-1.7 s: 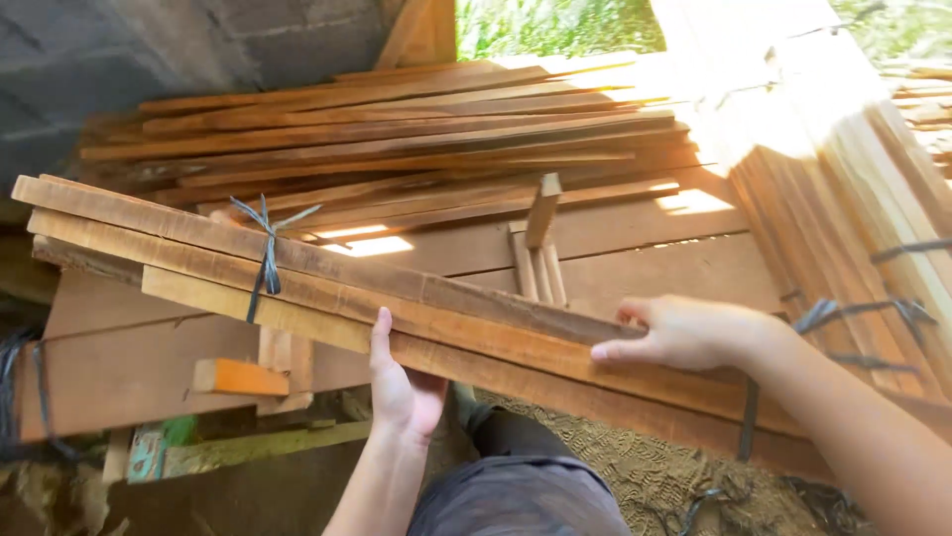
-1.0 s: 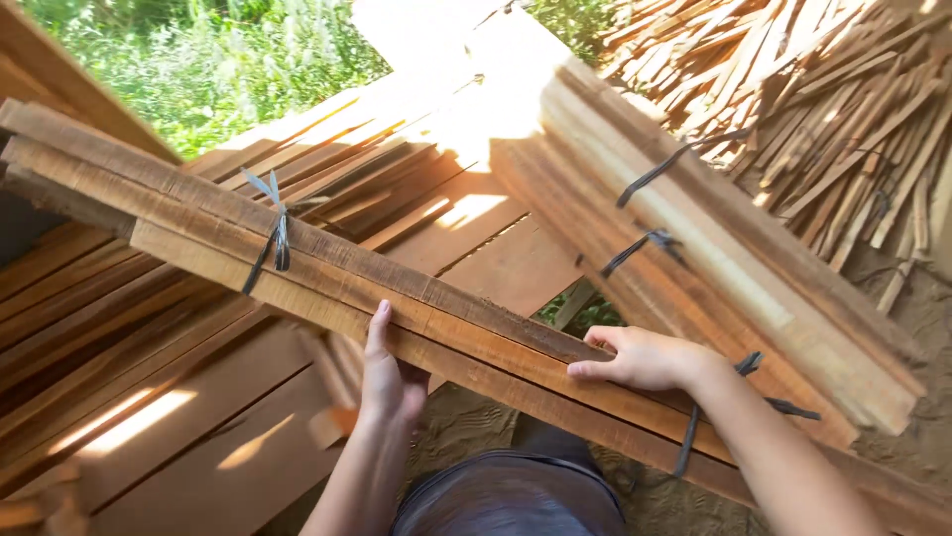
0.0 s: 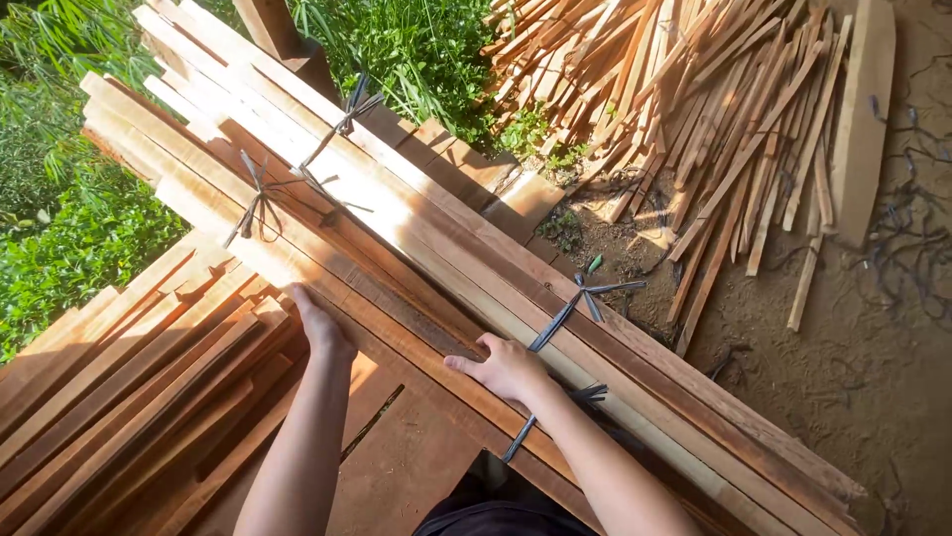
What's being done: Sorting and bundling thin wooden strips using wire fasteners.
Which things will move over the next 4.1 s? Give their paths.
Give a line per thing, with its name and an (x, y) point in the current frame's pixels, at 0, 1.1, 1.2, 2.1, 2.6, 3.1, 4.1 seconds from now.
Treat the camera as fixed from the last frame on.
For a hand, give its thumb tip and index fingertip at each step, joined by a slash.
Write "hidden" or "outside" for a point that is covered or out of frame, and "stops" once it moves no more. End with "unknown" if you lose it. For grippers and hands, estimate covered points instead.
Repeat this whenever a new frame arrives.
tied bundle of orange-brown wooden strips: (390, 325) (393, 318) (393, 309) (399, 306) (400, 309) (398, 312) (410, 319)
tied bundle of pale and brown wooden strips: (476, 261) (476, 261) (476, 261) (476, 261) (476, 261) (476, 261) (458, 247)
left hand: (291, 288)/(322, 282) (345, 311)/(368, 309) (346, 302)/(372, 298) (358, 283)/(348, 290) (364, 291)/(355, 296) (360, 301)/(351, 304) (418, 324)/(402, 333)
right hand: (449, 357)/(480, 348) (439, 406)/(455, 332) (440, 390)/(448, 324) (441, 386)/(447, 327) (444, 384)/(454, 327) (446, 394)/(450, 338) (518, 283)/(551, 259)

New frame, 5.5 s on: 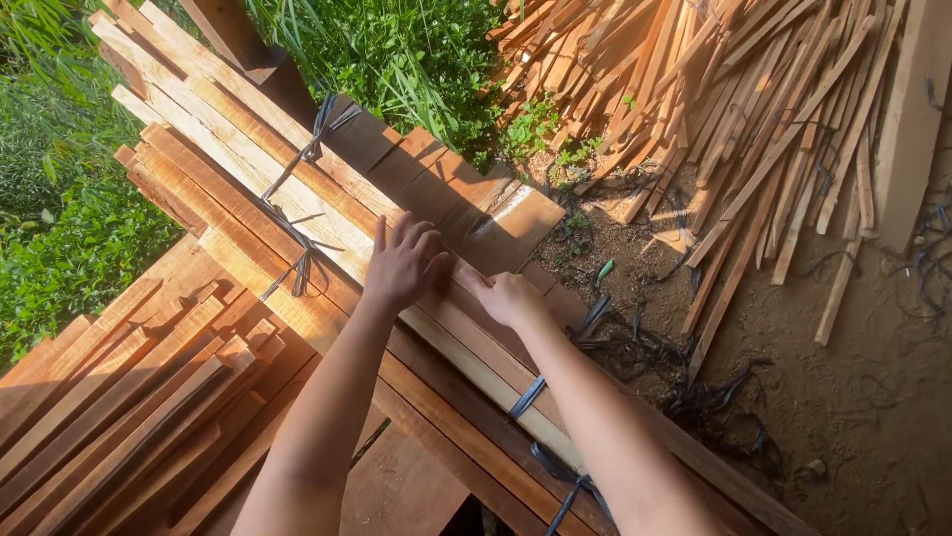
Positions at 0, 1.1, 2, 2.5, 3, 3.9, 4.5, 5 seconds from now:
tied bundle of orange-brown wooden strips: (416, 387) (381, 367) (406, 368) (409, 336) (397, 277) stops
tied bundle of pale and brown wooden strips: (454, 316) (216, 148) stops
left hand: (448, 257)/(434, 239) (311, 351)/(308, 352) (508, 403)/(477, 355) (517, 414)/(491, 371) (433, 493)/(401, 463) outside outside outside
right hand: (464, 275)/(485, 300) (378, 416)/(389, 336) (518, 441)/(559, 383) (562, 432)/(606, 378) (515, 496)/(521, 465) outside outside outside

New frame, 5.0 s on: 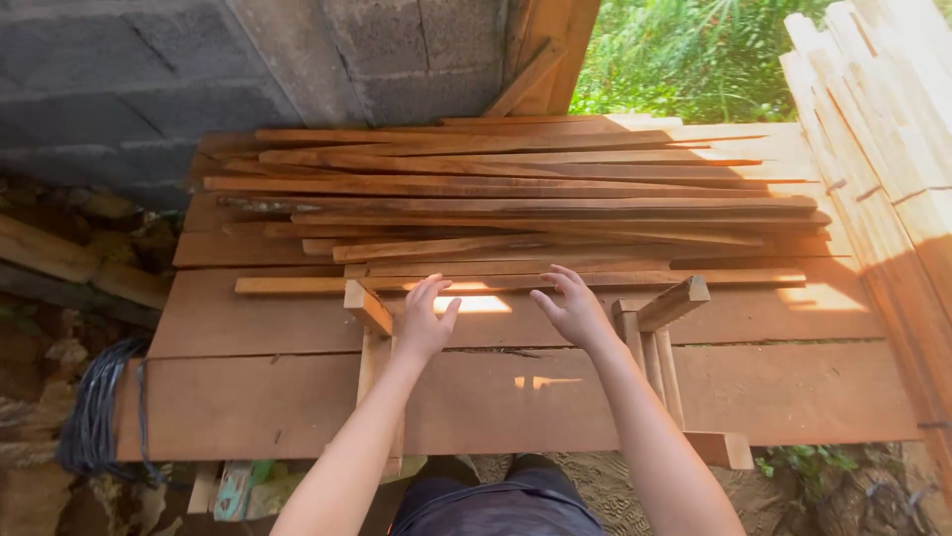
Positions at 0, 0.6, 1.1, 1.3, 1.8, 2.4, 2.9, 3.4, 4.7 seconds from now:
thin wooden strip with dark bark edge: (513, 205) (513, 205) (513, 205) (513, 205) (513, 205) (507, 227) (505, 265) (495, 344) (488, 332)
left hand: (461, 303)/(451, 286) (462, 289)/(454, 270) (462, 301)/(453, 287) (463, 292)/(454, 275) (471, 224)/(466, 204) (453, 232)/(456, 210) (452, 271)/(442, 254) (459, 357)/(453, 343) (452, 345)/(447, 316)
right hand: (536, 297)/(543, 279) (532, 288)/(538, 273) (540, 293)/(546, 280) (538, 287)/(543, 274) (546, 226)/(559, 200) (557, 225)/(561, 203) (579, 275)/(579, 246) (566, 357)/(566, 337) (538, 335)/(543, 313)

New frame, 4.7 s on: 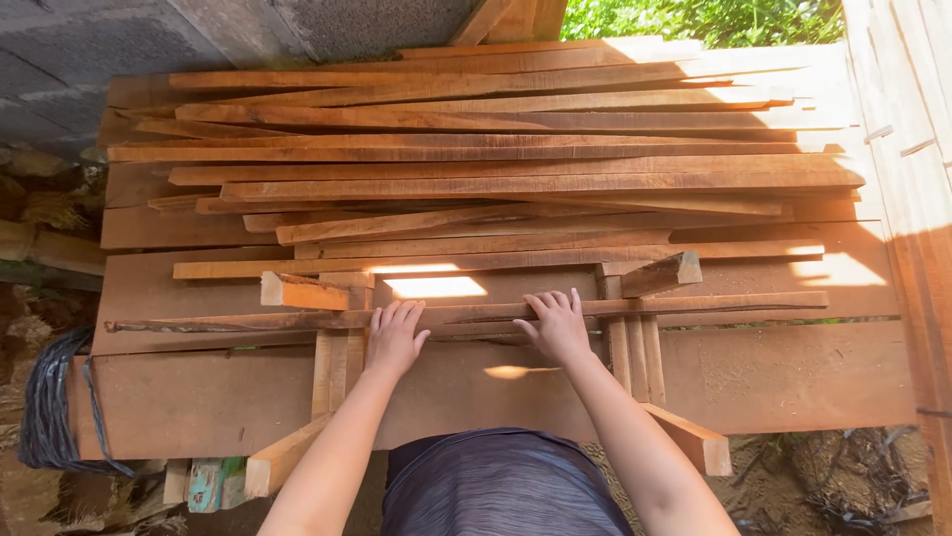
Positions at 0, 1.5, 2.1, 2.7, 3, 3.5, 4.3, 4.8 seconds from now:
thin wooden strip with dark bark edge: (469, 314) (473, 405) (468, 406) stops
left hand: (428, 335)/(423, 304) (431, 411)/(416, 387) (432, 411)/(416, 389) (429, 415)/(421, 393) (431, 414)/(426, 389) (434, 415)/(433, 395) stops
right hand: (519, 325)/(526, 300) (520, 408)/(525, 386) (520, 410)/(525, 389) (518, 414)/(524, 393) (517, 414)/(525, 394) (516, 415)/(525, 394) (518, 417)/(528, 395) (510, 419)/(525, 398)

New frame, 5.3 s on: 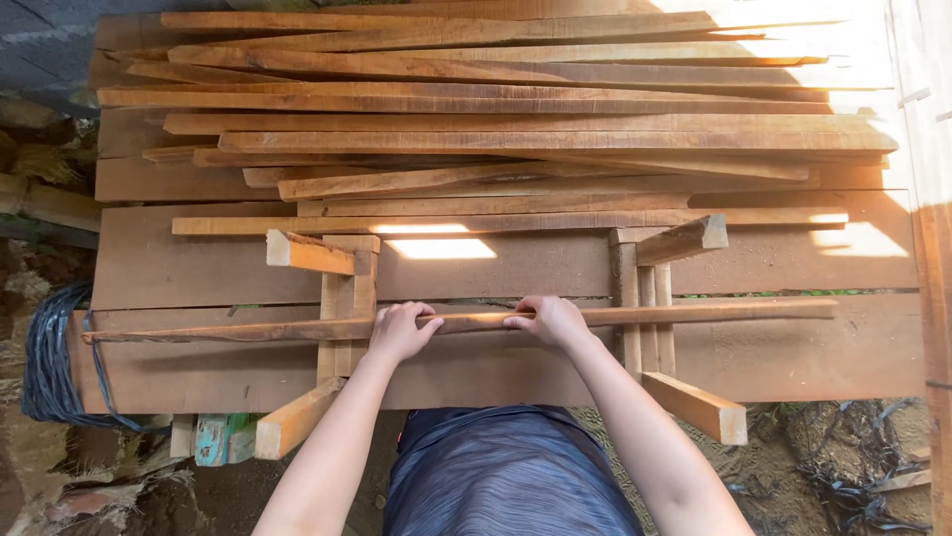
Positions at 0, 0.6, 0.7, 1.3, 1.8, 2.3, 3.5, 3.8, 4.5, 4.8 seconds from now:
thin wooden strip with dark bark edge: (464, 322) (458, 292) stops
light orange wooden strip: (506, 222) (499, 223) (498, 218) (495, 213) (489, 169) (496, 353) (487, 325) (488, 369) stops
left hand: (437, 323)/(431, 316) (429, 247)/(428, 216) (430, 244)/(430, 213) (424, 234)/(419, 210) (417, 191)/(416, 153) (429, 376)/(427, 340) (430, 344)/(425, 323) (429, 383)/(425, 358) (440, 381)/(432, 362) (455, 381)/(450, 368)
right hand: (507, 324)/(518, 317) (540, 243)/(542, 210) (536, 239)/(544, 208) (539, 228)/(544, 201) (565, 194)/(567, 153) (573, 369)/(575, 337) (533, 341)/(533, 317) (529, 388)/(532, 364) stops

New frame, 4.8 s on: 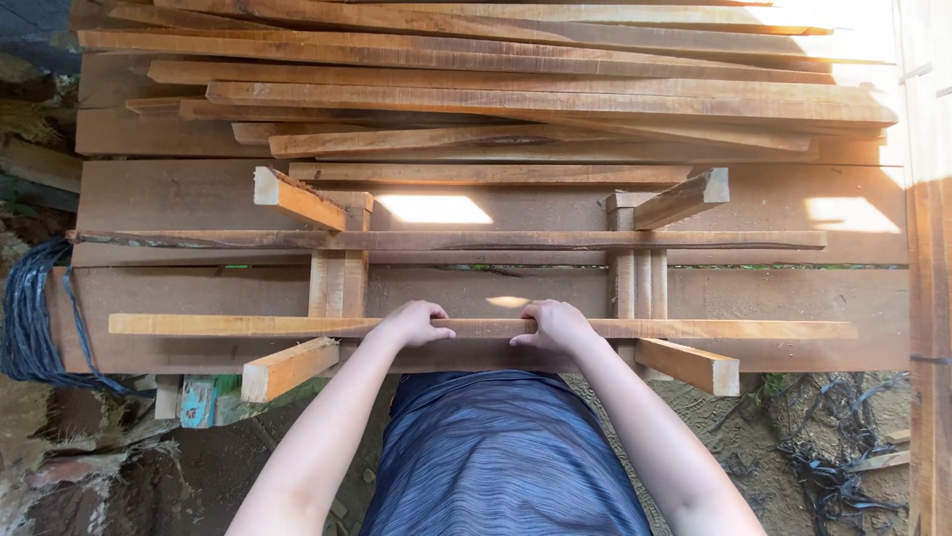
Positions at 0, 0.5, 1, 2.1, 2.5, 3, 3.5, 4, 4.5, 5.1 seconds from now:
thick tan wooden strip with saw marks: (550, 100) (550, 100) (550, 100) (550, 100) (550, 100) (541, 108) (531, 164) stops
long slender reddish-brown wooden strip: (461, 58) (461, 58) (461, 58) (461, 58) (461, 58) (461, 58) (478, 62) (493, 99) (512, 72) (481, 292)
left hand: (450, 337)/(445, 326) (452, 338)/(447, 318) (459, 334)/(446, 317) (462, 323)/(449, 321) (445, 208)/(442, 196) (437, 134)/(429, 97) (448, 93)/(429, 48) (452, 114)/(432, 94) (457, 89)/(441, 83) (472, 298)/(446, 298)
right hand: (517, 341)/(527, 323) (507, 337)/(518, 317) (496, 333)/(515, 328) (524, 278)/(531, 260) (525, 189)/(538, 169) (553, 125)/(581, 86) (556, 91)/(585, 46) (557, 118)/(583, 91) (605, 73)/(628, 68) (518, 300)/(536, 298)

